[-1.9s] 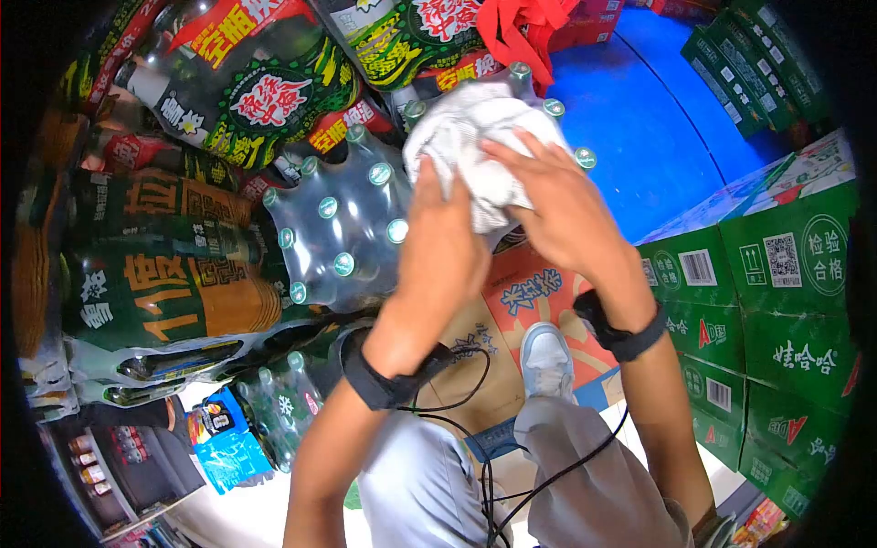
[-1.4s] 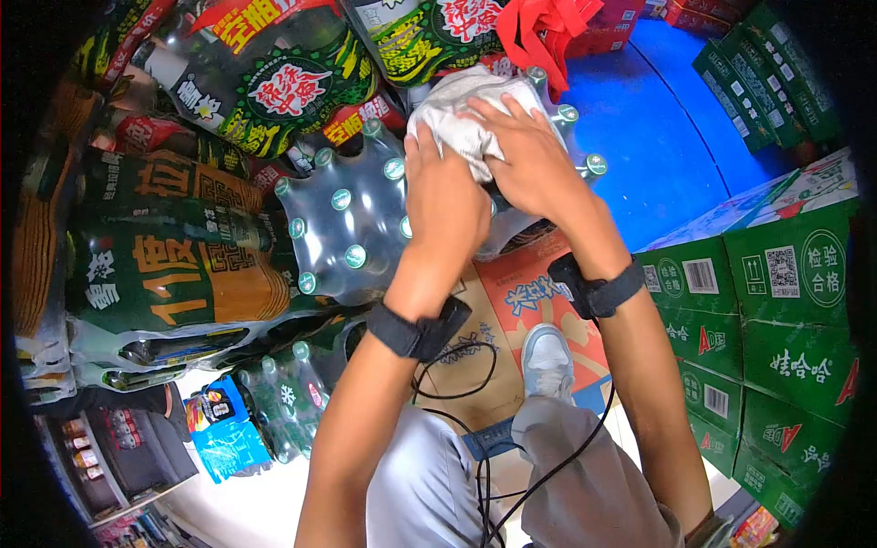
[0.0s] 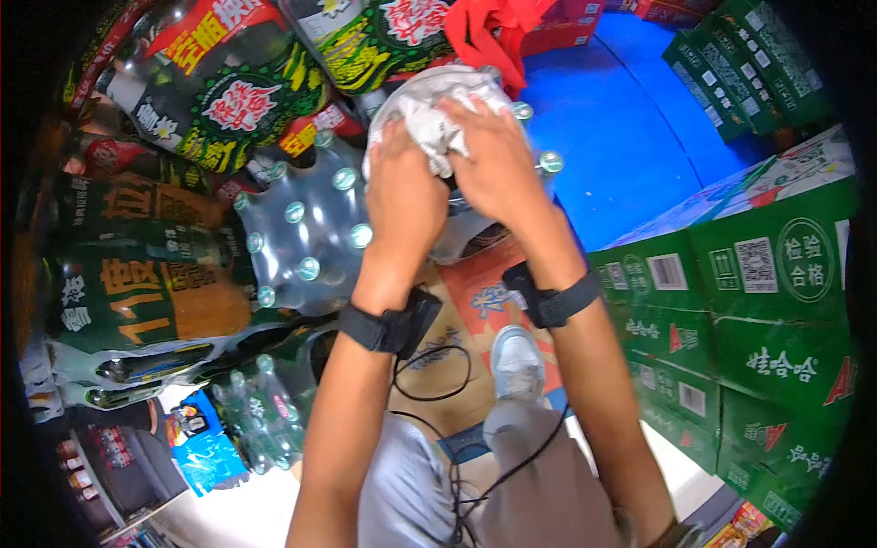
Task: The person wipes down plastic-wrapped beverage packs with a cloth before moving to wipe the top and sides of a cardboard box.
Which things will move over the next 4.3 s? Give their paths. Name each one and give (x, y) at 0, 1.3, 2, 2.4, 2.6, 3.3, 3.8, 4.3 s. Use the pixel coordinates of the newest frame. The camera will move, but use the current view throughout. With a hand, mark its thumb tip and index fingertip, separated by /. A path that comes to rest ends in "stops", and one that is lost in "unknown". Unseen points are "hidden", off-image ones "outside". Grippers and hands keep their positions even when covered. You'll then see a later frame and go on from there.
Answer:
white-grey cleaning cloth: (436, 116) (445, 117) (433, 118) (474, 151) (441, 119) (442, 115) (475, 153) (439, 158)
left hand: (424, 164)/(408, 123) (442, 160)/(426, 123) (434, 172)/(422, 134) (470, 211)/(464, 168) (439, 182)/(425, 145) (445, 160)/(435, 134) (469, 209)/(472, 158) (454, 209)/(434, 169)
right hand: (453, 152)/(440, 106) (463, 132)/(455, 92) (460, 138)/(440, 100) (514, 176)/(496, 134) (472, 142)/(457, 101) (458, 127)/(458, 93) (519, 191)/(507, 138) (482, 168)/(448, 132)

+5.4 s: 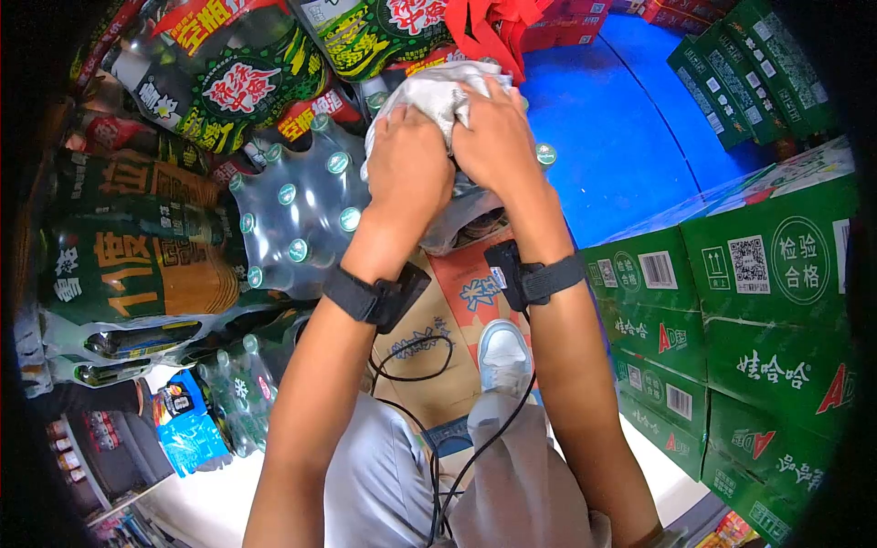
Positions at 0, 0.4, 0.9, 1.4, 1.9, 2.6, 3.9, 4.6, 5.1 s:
white-grey cleaning cloth: (438, 107) (461, 147) (427, 130) (449, 103) (468, 129) (467, 116) (469, 126) (466, 185) (446, 248)
left hand: (431, 151)/(422, 123) (465, 201)/(458, 164) (446, 185)/(425, 154) (447, 146)/(437, 124) (481, 158)/(470, 136) (471, 143)/(456, 124) (470, 146)/(458, 111) (351, 221)/(384, 164) (364, 246)/(368, 215)
right hand: (455, 121)/(458, 85) (496, 152)/(500, 129) (445, 132)/(445, 112) (458, 103)/(472, 91) (501, 117)/(513, 117) (486, 109)/(496, 104) (497, 123)/(504, 113) (576, 216)/(544, 156) (554, 251)/(532, 222)

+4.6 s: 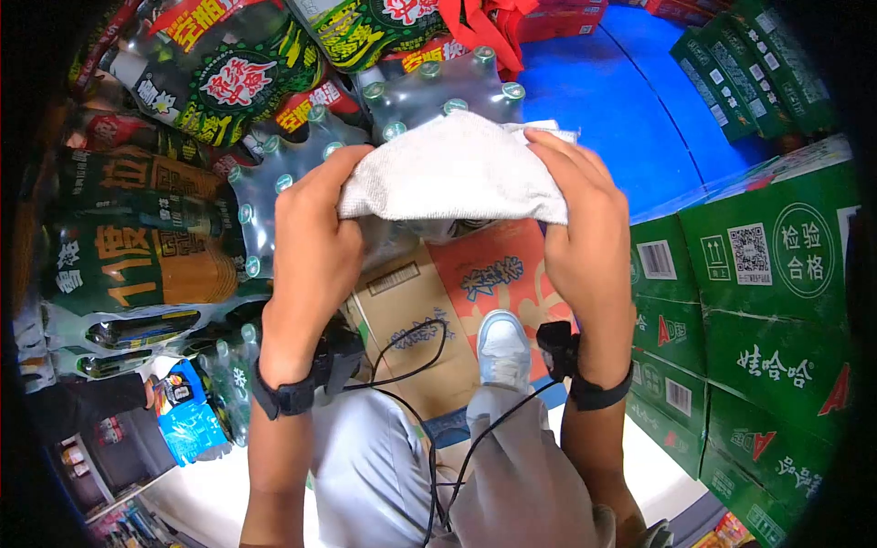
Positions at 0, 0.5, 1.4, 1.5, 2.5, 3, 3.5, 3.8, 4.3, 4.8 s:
white-grey cleaning cloth: (456, 171) (438, 235) (323, 155) (317, 160) (286, 170) (290, 164) (292, 175) (295, 187) (292, 171) (291, 170)
left hand: (343, 208)/(374, 152) (355, 234)/(359, 202) (289, 233)/(282, 163) (286, 232)/(272, 166) (288, 228)/(253, 177) (289, 224)/(261, 179) (281, 237)/(269, 198) (285, 261)/(268, 219) (285, 239)/(268, 194) (297, 234)/(284, 204)
right hand: (571, 203)/(536, 141) (549, 239)/(527, 209) (391, 186)/(366, 124) (381, 189)/(352, 135) (291, 223)/(312, 185) (302, 217)/(308, 188) (308, 231)/(324, 215) (314, 250)/(314, 212) (306, 231)/(315, 204) (307, 227)/(323, 213)

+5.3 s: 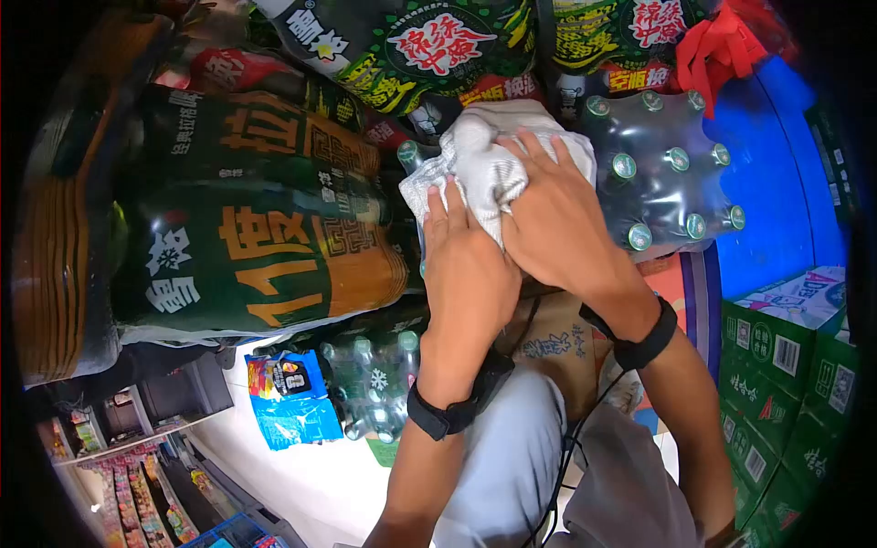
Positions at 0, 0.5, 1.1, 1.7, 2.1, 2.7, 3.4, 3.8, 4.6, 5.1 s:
white-grey cleaning cloth: (493, 164) (519, 196) (509, 198) (523, 214) (520, 215) hidden hidden hidden hidden hidden
left hand: (502, 231)/(482, 186) (539, 263)/(524, 205) (514, 291)/(508, 242) (515, 283)/(482, 240) (458, 312)/(472, 259) unknown
right hand: (510, 213)/(506, 181) (547, 246)/(535, 180) (507, 260)/(479, 212) (517, 269)/(492, 225) (529, 268)/(509, 245) unknown

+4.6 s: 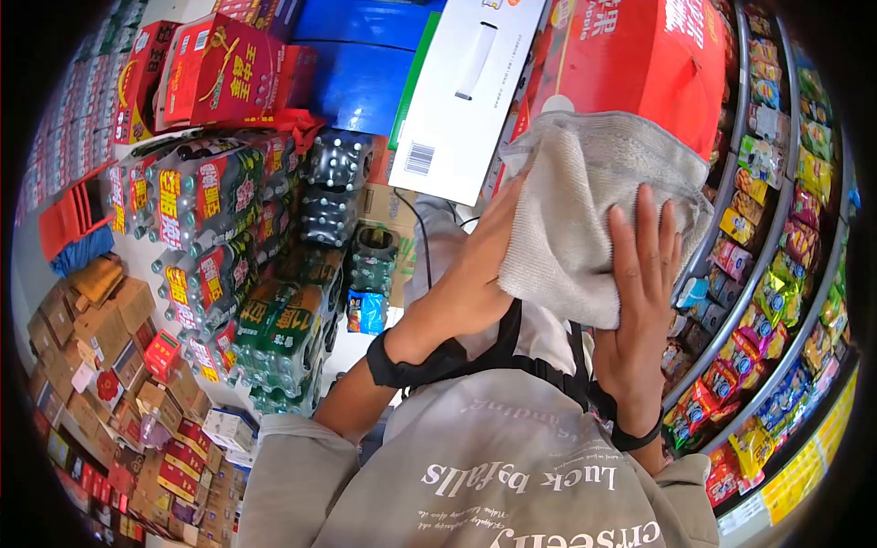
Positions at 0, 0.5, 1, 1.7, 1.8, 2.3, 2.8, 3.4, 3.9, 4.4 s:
white-grey cleaning cloth: (600, 212) (600, 180) (581, 236) (595, 234) (627, 192) (583, 227) (576, 190) (578, 188) (609, 137) (631, 174)
left hand: (550, 275)/(546, 186) (550, 226)/(542, 148) (563, 296)/(546, 190) (582, 318)/(589, 193) (600, 282)/(621, 162) (579, 309)/(557, 184) (545, 244)/(524, 155) (549, 232)/(531, 147) (591, 207)/(627, 150) (604, 250)/(616, 144)
right hand: (607, 284)/(610, 208) (589, 243)/(616, 156) (568, 329)/(575, 250) (595, 328)/(620, 249) (607, 300)/(653, 217) (584, 318)/(605, 242) (572, 273)/(580, 201) (572, 287)/(575, 217) (582, 242)/(613, 177) (610, 281)/(647, 223)

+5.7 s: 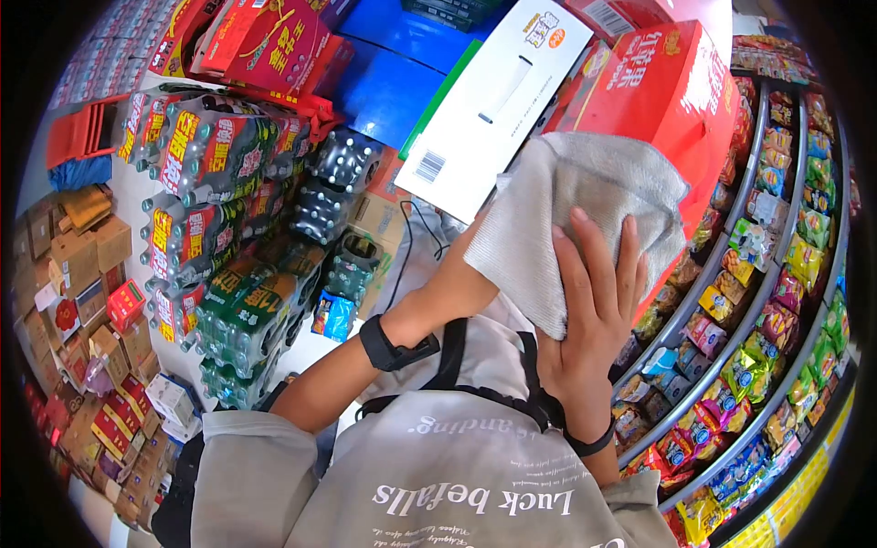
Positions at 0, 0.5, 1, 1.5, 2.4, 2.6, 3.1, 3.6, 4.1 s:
white-grey cleaning cloth: (575, 222) (561, 209) (414, 145) (434, 96) (436, 121) (424, 133) (420, 142) (424, 90) (446, 63)
left hand: (525, 249)/(529, 197) (485, 237)/(510, 195) (397, 184)/(403, 126) (425, 112)/(440, 93) (431, 152)/(442, 124) (413, 180)/(423, 145) (420, 169)/(429, 139) (422, 108)/(426, 74) (455, 97)/(459, 53)
right hand: (545, 298)/(557, 232) (541, 285)/(558, 228) (418, 217)/(405, 160) (405, 145)/(427, 95) (399, 144)/(417, 119) (392, 161)/(408, 133) (386, 163)/(403, 138) (409, 119)/(427, 98) (430, 94)/(443, 68)

